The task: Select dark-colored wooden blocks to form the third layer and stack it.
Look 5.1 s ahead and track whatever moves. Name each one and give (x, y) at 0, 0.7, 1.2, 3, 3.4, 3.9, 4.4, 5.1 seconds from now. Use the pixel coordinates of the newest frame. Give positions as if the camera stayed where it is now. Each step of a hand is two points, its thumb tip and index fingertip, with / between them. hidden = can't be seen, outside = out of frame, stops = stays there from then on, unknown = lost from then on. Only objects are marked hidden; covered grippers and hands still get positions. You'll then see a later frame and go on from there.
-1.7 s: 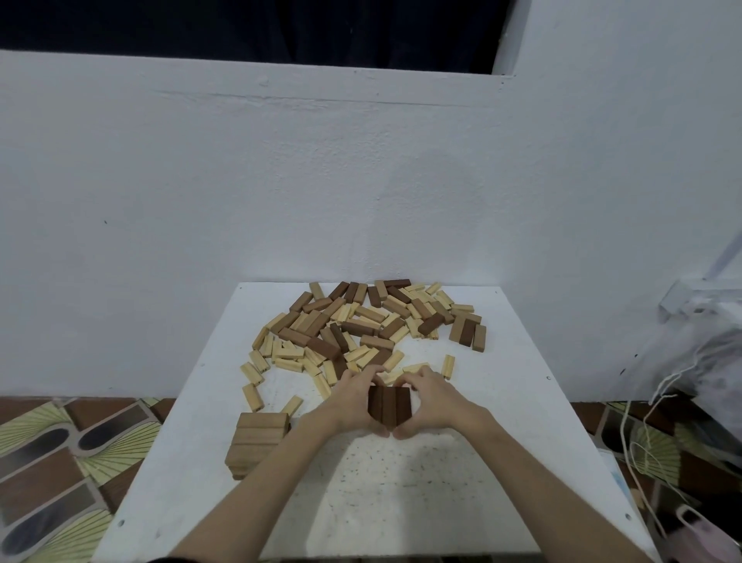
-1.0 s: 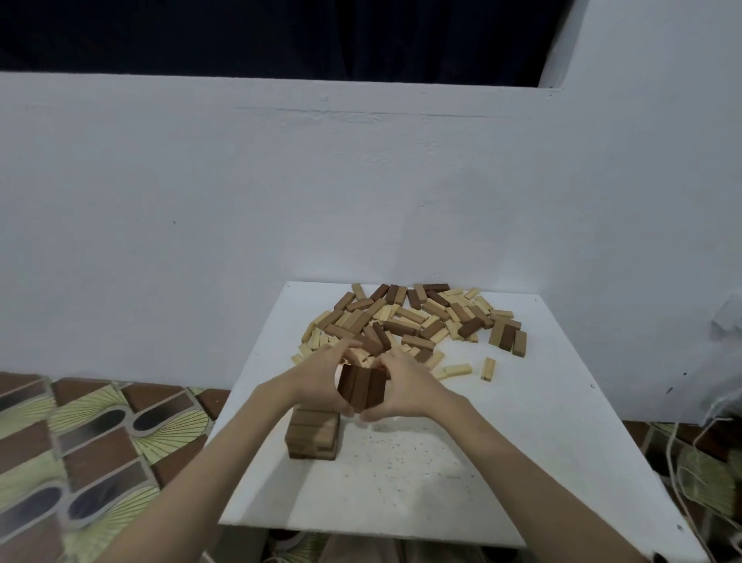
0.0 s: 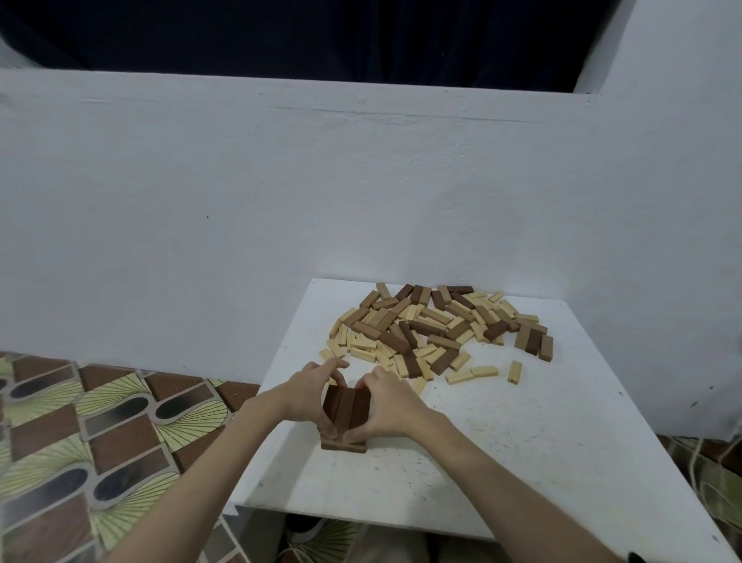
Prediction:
left hand: (339, 433)/(350, 363) (339, 432)/(349, 365) (328, 348)/(310, 374) (335, 348)/(353, 369) (331, 366)/(323, 366) (338, 446)/(345, 361) (337, 439)/(347, 355) (340, 436)/(344, 354)
right hand: (339, 434)/(355, 388) (341, 435)/(356, 387) (370, 342)/(387, 359) (371, 344)/(360, 390) (371, 356)/(380, 366) (349, 454)/(353, 352) (349, 440)/(348, 352) (335, 430)/(345, 339)

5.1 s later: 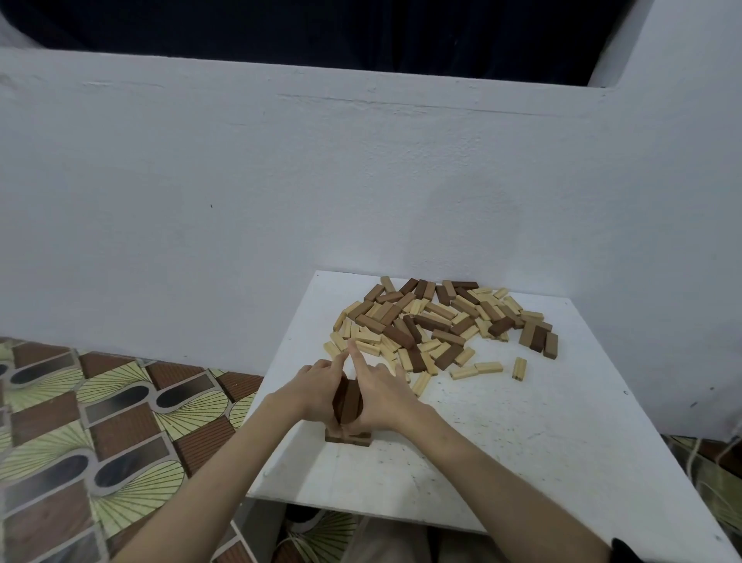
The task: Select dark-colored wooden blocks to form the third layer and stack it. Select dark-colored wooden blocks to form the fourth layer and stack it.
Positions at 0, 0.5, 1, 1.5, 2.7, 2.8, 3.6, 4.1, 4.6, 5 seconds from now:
dark reddish-brown wooden block: (398, 337) (398, 337) (398, 337) (398, 337) (408, 339) (407, 336) (391, 317) (366, 318) (433, 330) (471, 420)
brown wooden block: (448, 356) (448, 356) (448, 356) (448, 356) (448, 358) (447, 358) (433, 333) (423, 349) (479, 352) (501, 395)
dark brown wooden block: (416, 359) (416, 359) (416, 359) (416, 359) (416, 359) (416, 359) (416, 359) (415, 356) (465, 353) (484, 397)
left hand: (345, 429)/(349, 347) (340, 431)/(348, 347) (353, 430)/(356, 344) (431, 373)/(422, 349) (394, 337)/(405, 316) (403, 333)/(403, 314) (392, 321)/(387, 315) (369, 322)/(367, 319) (429, 338)/(425, 325) (459, 422)/(461, 393)
right hand: (341, 423)/(352, 332) (358, 433)/(361, 336) (360, 434)/(363, 332) (454, 400)/(453, 352) (456, 358)/(442, 346) (458, 358)/(440, 346) (422, 345)/(428, 341) (425, 359)/(428, 351) (465, 363)/(474, 362) (489, 411)/(495, 406)

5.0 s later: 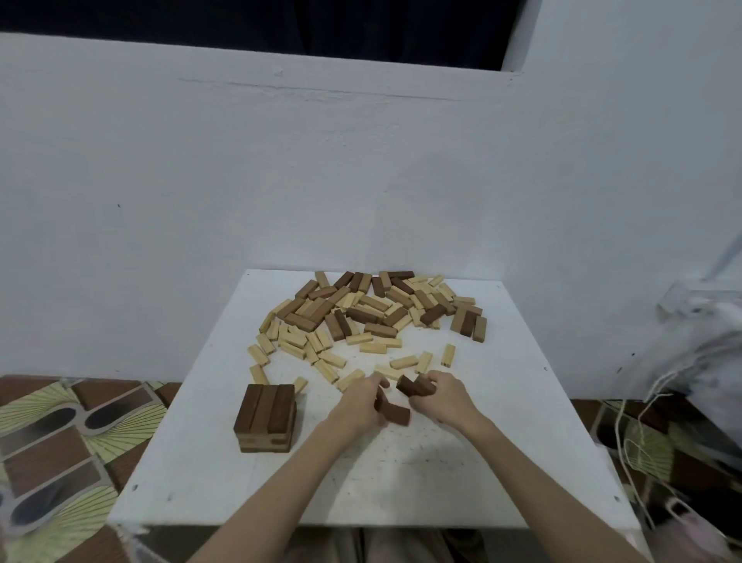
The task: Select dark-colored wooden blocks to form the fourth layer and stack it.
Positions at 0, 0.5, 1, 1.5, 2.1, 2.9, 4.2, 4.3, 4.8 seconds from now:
brown wooden block: (423, 384) (403, 389) (400, 384) (393, 393) (395, 392) stops
dark brown wooden block: (409, 388) (388, 404) (391, 408) (392, 407) (395, 404) stops
left hand: (384, 416)/(386, 386) (379, 430)/(384, 366) (386, 429)/(377, 376) (383, 434)/(371, 383) (389, 426)/(371, 385) (383, 426)/(371, 386) (383, 422)/(369, 386) stops
right hand: (413, 401)/(420, 395) (390, 402)/(397, 390) (397, 385)/(392, 374) (415, 395)/(408, 376) (417, 410)/(416, 394) stops

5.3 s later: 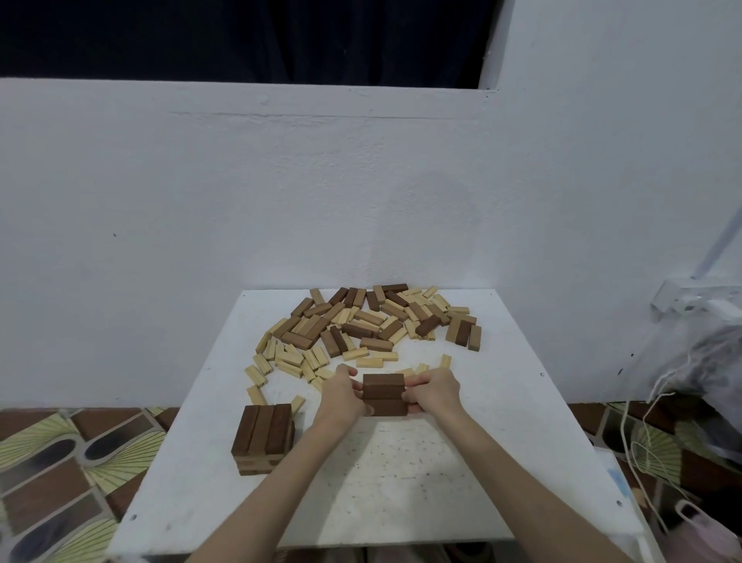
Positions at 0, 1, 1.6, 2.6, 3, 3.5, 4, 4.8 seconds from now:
dark reddish-brown wooden block: (386, 409) (274, 416) (261, 437) stops
brown wooden block: (384, 381) (277, 383) (266, 403) stops
dark brown wooden block: (384, 392) (275, 398) (263, 418) stops
left hand: (372, 413)/(354, 375) (255, 423)/(245, 378) (239, 446)/(234, 397) (241, 443)/(235, 394) (248, 455)/(258, 374) (250, 467)/(264, 367) (253, 455)/(263, 367) (234, 379)/(223, 385)
right hand: (405, 398)/(405, 387) (298, 402)/(302, 388) (287, 420)/(293, 404) (285, 426)/(290, 414) (299, 399)/(293, 366) (267, 466)/(266, 358) (270, 459)/(261, 359) (281, 384)/(311, 369)

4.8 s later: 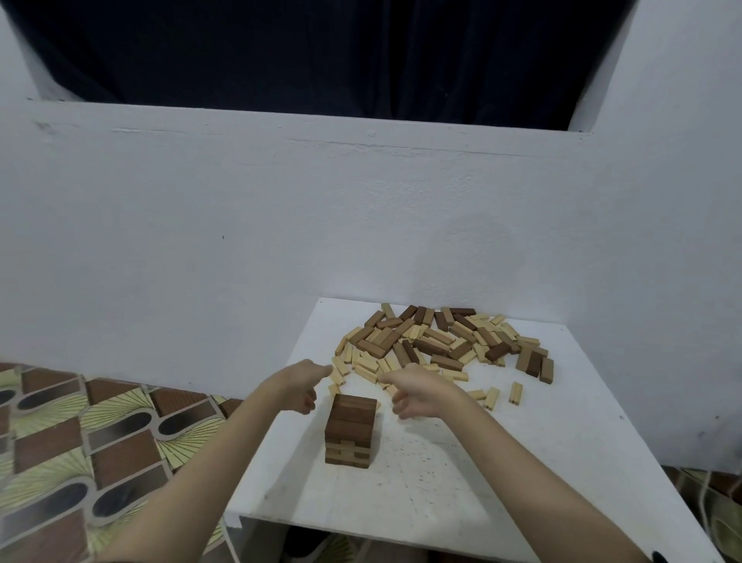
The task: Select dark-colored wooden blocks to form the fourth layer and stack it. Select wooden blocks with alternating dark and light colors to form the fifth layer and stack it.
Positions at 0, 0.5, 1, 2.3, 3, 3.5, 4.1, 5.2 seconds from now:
tan wooden block: (523, 359) (523, 359) (523, 359) (523, 359) (523, 359) (523, 359) (528, 353) (497, 425)
dark chocolate wooden block: (534, 364) (534, 364) (534, 364) (534, 364) (534, 364) (534, 364) (539, 357) (500, 440)
light brown wooden block: (547, 370) (547, 370) (547, 370) (547, 370) (547, 370) (547, 370) (550, 363) (512, 399)
left hand: (332, 373)/(316, 377) (333, 355)/(324, 394) (342, 345)/(337, 371) (339, 355)/(333, 394) (437, 370)/(439, 363) (505, 378)/(506, 375) (538, 366)/(533, 358) (501, 452)/(488, 414)
right hand: (376, 382)/(396, 374) (372, 349)/(386, 383) (372, 351)/(375, 385) (376, 355)/(368, 393) (477, 395)/(471, 397) (547, 402)/(542, 398) (549, 378)/(541, 381) (512, 401)/(517, 413)

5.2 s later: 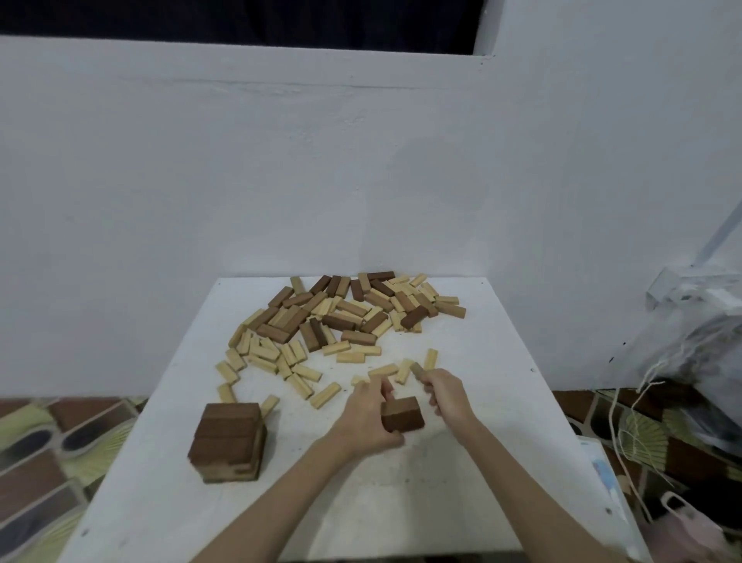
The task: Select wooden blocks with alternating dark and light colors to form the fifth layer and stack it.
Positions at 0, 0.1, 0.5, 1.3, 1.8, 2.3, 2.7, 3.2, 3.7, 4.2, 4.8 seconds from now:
tan wooden block: (400, 406) (387, 413) (348, 412) (342, 433) (343, 433) (347, 434) (347, 432) (347, 432) (347, 430) (350, 428) (328, 390)
dark chocolate wooden block: (403, 421) (391, 428) (358, 421) (358, 433) (359, 434) (363, 433) (362, 433) (362, 432) (363, 432) (365, 430) (345, 392)
light brown wooden block: (420, 373) (405, 376) (380, 384) (381, 422) (378, 430) (378, 431) (378, 430) (378, 430) (379, 429) (380, 428) (361, 392)
left hand: (405, 435)/(392, 395) (391, 442)/(379, 399) (361, 436)/(343, 398) (352, 463)/(340, 392) (352, 464)/(346, 394) (357, 459)/(350, 392) (364, 460)/(354, 392) (365, 457)/(356, 390) (365, 454)/(358, 390) (367, 455)/(360, 389) (344, 418)/(340, 347)
right hand: (420, 374)/(424, 387) (402, 369)/(404, 385) (373, 372)/(379, 388) (375, 421)/(385, 397) (387, 458)/(382, 390) (371, 455)/(373, 401) (367, 460)/(367, 395) (367, 458)/(367, 399) (361, 457)/(364, 404) (364, 455)/(366, 405) (342, 421)/(350, 368)

